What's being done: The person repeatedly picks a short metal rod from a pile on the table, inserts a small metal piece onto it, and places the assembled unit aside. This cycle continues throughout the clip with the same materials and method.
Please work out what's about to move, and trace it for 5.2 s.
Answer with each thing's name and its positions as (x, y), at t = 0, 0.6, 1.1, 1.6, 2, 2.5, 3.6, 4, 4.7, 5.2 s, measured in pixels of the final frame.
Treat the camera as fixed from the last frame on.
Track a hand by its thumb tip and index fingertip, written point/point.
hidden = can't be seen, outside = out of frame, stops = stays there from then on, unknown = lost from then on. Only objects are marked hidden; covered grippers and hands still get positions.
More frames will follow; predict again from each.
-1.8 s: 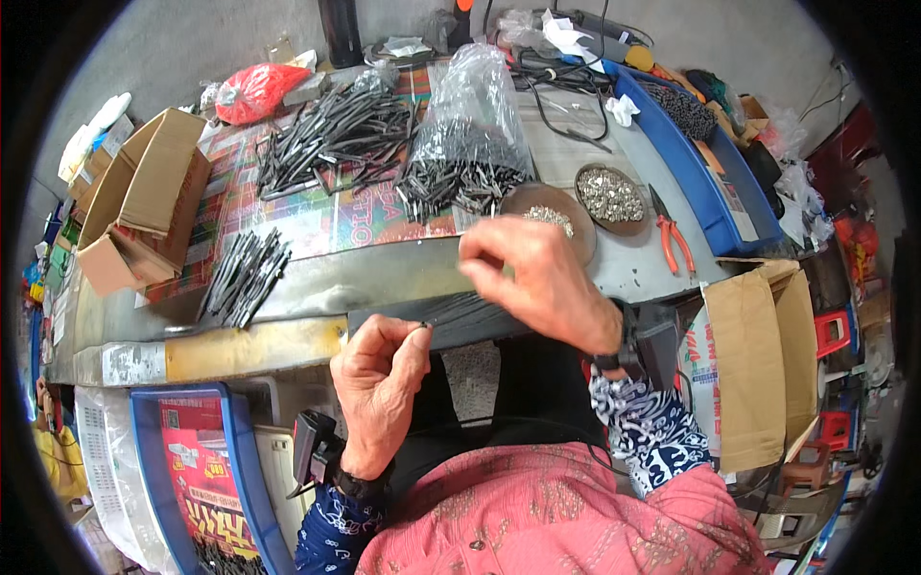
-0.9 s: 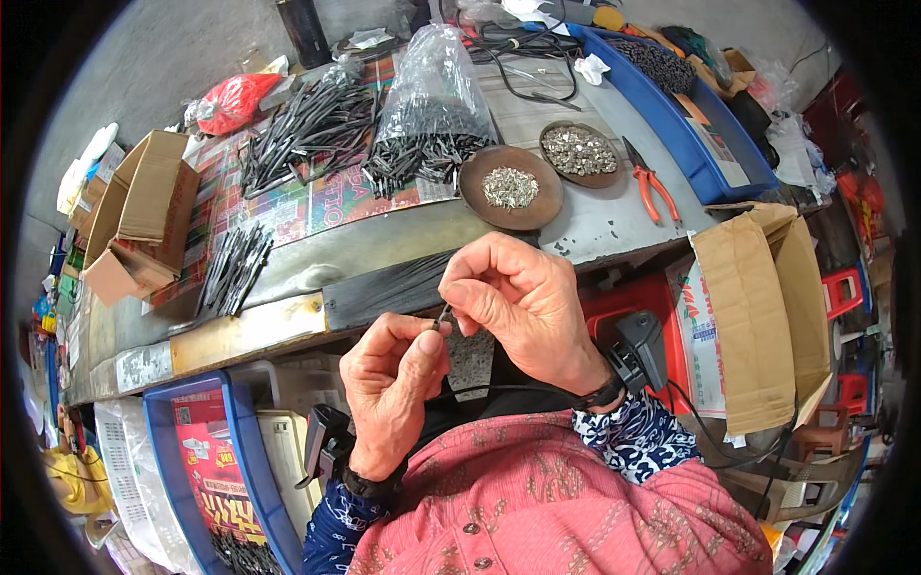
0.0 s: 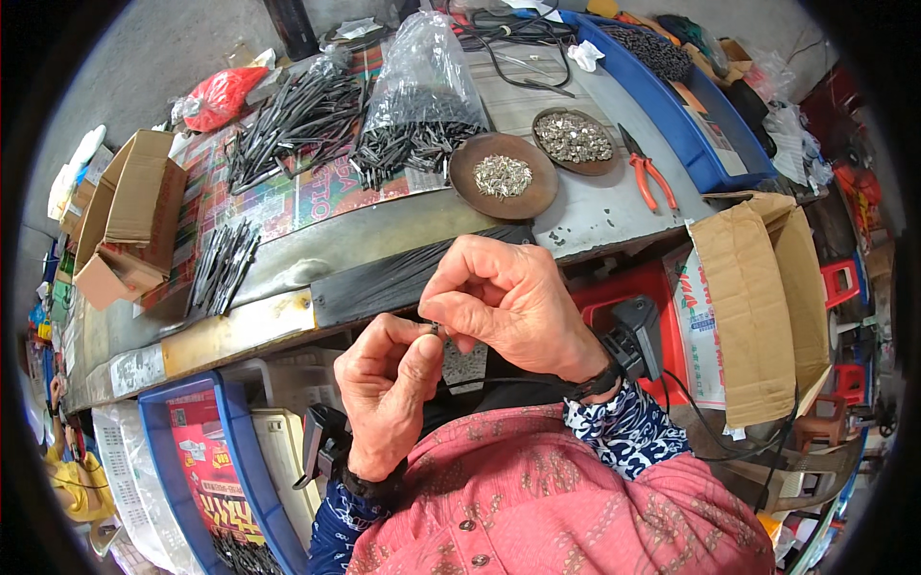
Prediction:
red-handled pliers: (640, 165) (640, 165) (638, 163) (487, 205) (502, 206) (519, 192) (639, 160) (647, 165) stops
long black rod: (435, 331) (402, 274) (409, 255) (419, 255) (424, 255) (424, 253) (430, 274) (441, 277) (442, 287) (433, 296)
short black rod piece: (436, 325) (405, 261) (409, 243) (422, 243) (428, 244) (428, 241) (439, 258) (451, 256) (451, 261) (438, 263)
left hand: (431, 339)/(435, 345) (405, 282)/(409, 279) (414, 261)/(419, 253) (418, 263)/(421, 260) (423, 263)/(425, 259) (423, 261)/(425, 261) (424, 278)/(425, 265) (433, 288)/(435, 269) (440, 297)/(438, 282) (429, 306)/(427, 289)
right hand: (426, 304)/(434, 307) (613, 168)/(625, 160) (634, 174)/(652, 157) (503, 246)/(517, 203) (494, 258)/(500, 233) (528, 245)/(543, 215) (630, 175)/(649, 171) (575, 184)/(585, 158) (585, 172)/(587, 167) (482, 282)/(474, 274)

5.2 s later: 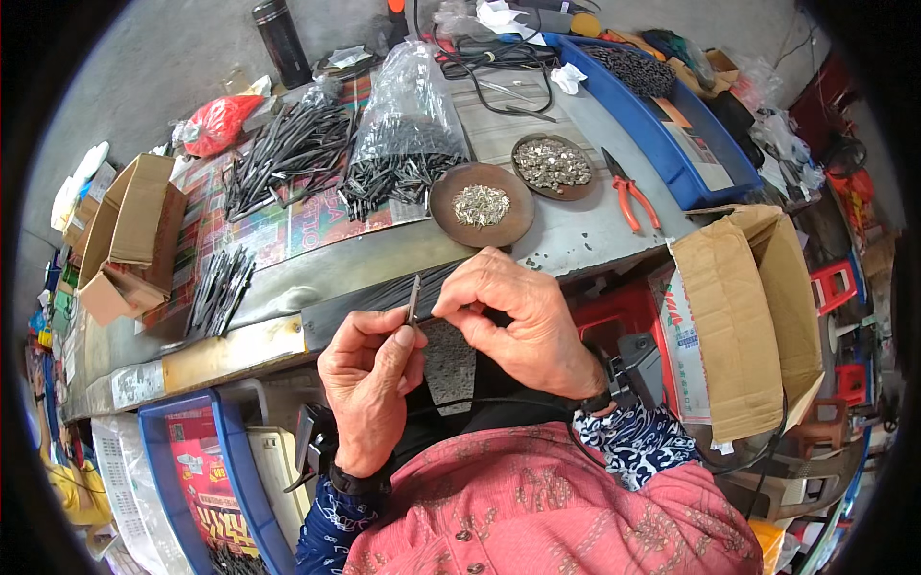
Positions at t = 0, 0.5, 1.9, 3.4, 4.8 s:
long black rod: (410, 322) (406, 334) (398, 326) (387, 340) (406, 280)
short black rod piece: (414, 292) (415, 300) (404, 301) (395, 303) (409, 269)
left hand: (406, 332)/(404, 316) (404, 344)/(406, 326) (391, 343)/(391, 327) (388, 346)/(386, 336) (385, 306)/(392, 291)
right hand: (456, 309)/(447, 301) (419, 336)/(419, 321) (401, 330)/(412, 321) (380, 324)/(408, 326) (408, 289)/(431, 292)

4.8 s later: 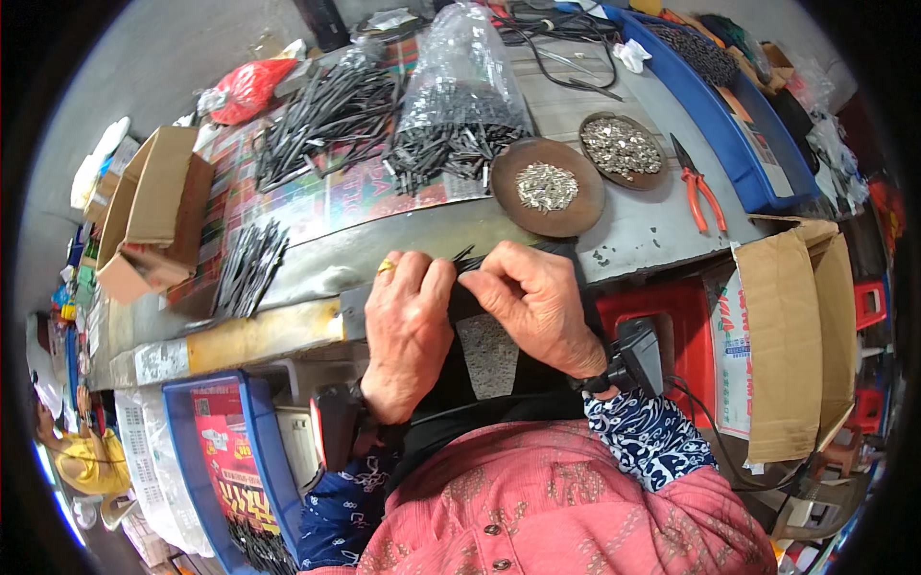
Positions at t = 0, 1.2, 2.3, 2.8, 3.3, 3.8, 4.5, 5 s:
long black rod: hidden hidden hidden hidden (360, 201) (360, 195) (449, 304) (463, 330)
left hand: (433, 291)/(444, 276) (244, 265)/(242, 258) (326, 175)/(324, 171) (316, 190)/(314, 189) (339, 227)/(335, 210) (348, 205)/(342, 205) (457, 329)/(454, 311) (471, 349)/(467, 333)
right hand: (464, 279)/(489, 283) (547, 241)/(557, 204) (546, 245)/(558, 209) (543, 245)/(555, 211) (544, 244)/(549, 223) (549, 236)/(553, 233) (503, 310)/(501, 300) (482, 320)/(483, 309)

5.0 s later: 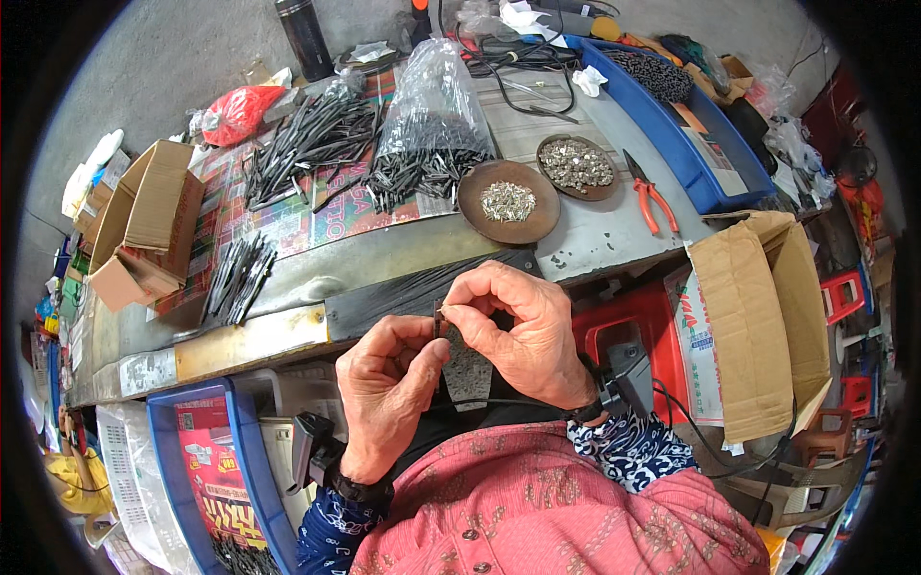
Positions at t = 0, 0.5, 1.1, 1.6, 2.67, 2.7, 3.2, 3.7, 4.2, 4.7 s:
long black rod: (436, 325) (430, 321) (430, 321) (432, 320) hidden hidden (386, 304) (389, 311) (393, 319) (419, 327)
short black rod piece: hidden hidden hidden hidden hidden hidden (442, 162) (438, 197) (433, 248) (427, 320)
left hand: (444, 341)/(439, 328) (436, 342)/(425, 326) (432, 337)/(424, 322) (436, 338)/(426, 323) (386, 309)/(385, 315) (385, 308)/(383, 315) (385, 312)/(382, 319) (388, 322)/(387, 330) (388, 322)/(390, 327) (413, 335)/(420, 334)
right hand: (452, 312)/(453, 302) (444, 309)/(452, 301) (445, 309)/(452, 299) (444, 309)/(451, 300) (446, 197)/(450, 195) (447, 191)/(450, 189) (449, 194)/(454, 192) (439, 194)/(442, 192) (446, 215)/(432, 200) (437, 298)/(431, 286)

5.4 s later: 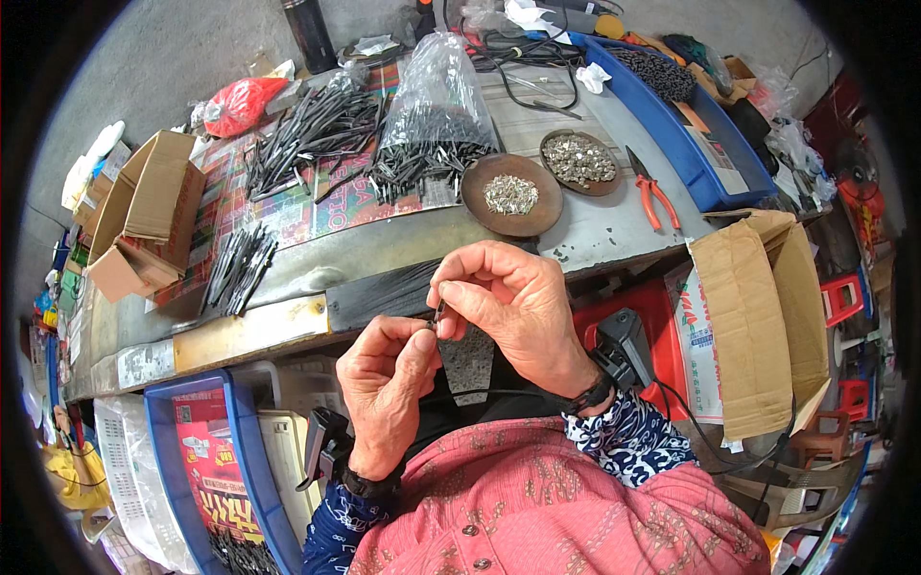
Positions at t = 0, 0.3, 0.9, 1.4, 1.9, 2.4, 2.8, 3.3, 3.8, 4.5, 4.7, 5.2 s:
red-handled pliers: (646, 185) (646, 185) (646, 185) (646, 185) (643, 182) (646, 178) (457, 244) (444, 253) (629, 173) (645, 185) stops
long black rod: (433, 326) (432, 327) (431, 329) (426, 318) (400, 276) (400, 264) (413, 268) (422, 269) (418, 266) (425, 273) (429, 275) (436, 287)
short black rod piece: (439, 310) (435, 313) (432, 316) (429, 308) (403, 262) (400, 252) (417, 256) (420, 255) (423, 254) (433, 257) (438, 259) (446, 265)
left hand: (424, 335)/(428, 335) (423, 336)/(429, 337) (424, 336)/(428, 341) (422, 323)/(422, 330) (399, 281)/(404, 281) (398, 270)/(405, 267) (410, 275)/(413, 274) (416, 273)/(415, 275) (415, 272)/(416, 272) (420, 274)/(423, 272) (423, 280)/(422, 270) (433, 296)/(433, 278)
right hand: (446, 287)/(434, 281) (442, 290)/(434, 284) (438, 293)/(431, 289) (433, 296)/(430, 286) (627, 192)/(643, 177) (641, 188)/(657, 174) (478, 267)/(487, 240) (456, 283)/(464, 256) (623, 188)/(637, 198) (599, 201)/(613, 179) (584, 204)/(590, 183) (588, 200)/(588, 188)

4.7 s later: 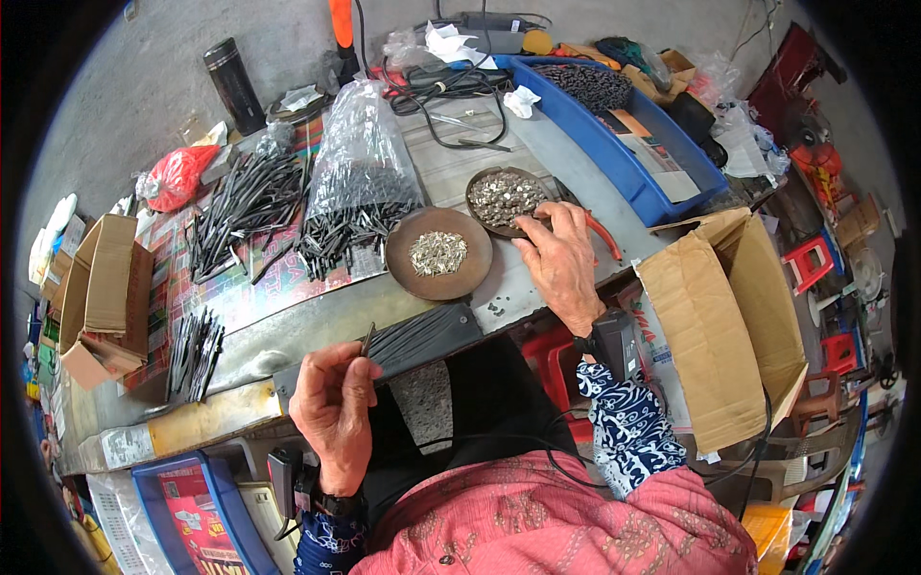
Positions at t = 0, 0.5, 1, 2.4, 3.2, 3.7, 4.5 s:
long black rod: (364, 352) (372, 365) (378, 378) (376, 400) (361, 390) (360, 399) (354, 406)
short black rod piece: (370, 335) (378, 342) (381, 351) (391, 376) (362, 366) (362, 373) (357, 367)
left hand: (359, 358)/(357, 348) (370, 374)/(367, 357) (373, 385)/(372, 371) (368, 409)/(369, 400) (359, 406)/(357, 392) (356, 410)/(355, 396) (355, 411)/(349, 404)
right hand: (519, 243)/(523, 222) (523, 239)/(522, 227) (446, 327)/(441, 319) (385, 397)/(401, 362) (363, 395)/(378, 389) (354, 388)/(365, 314) (344, 393)/(371, 392)

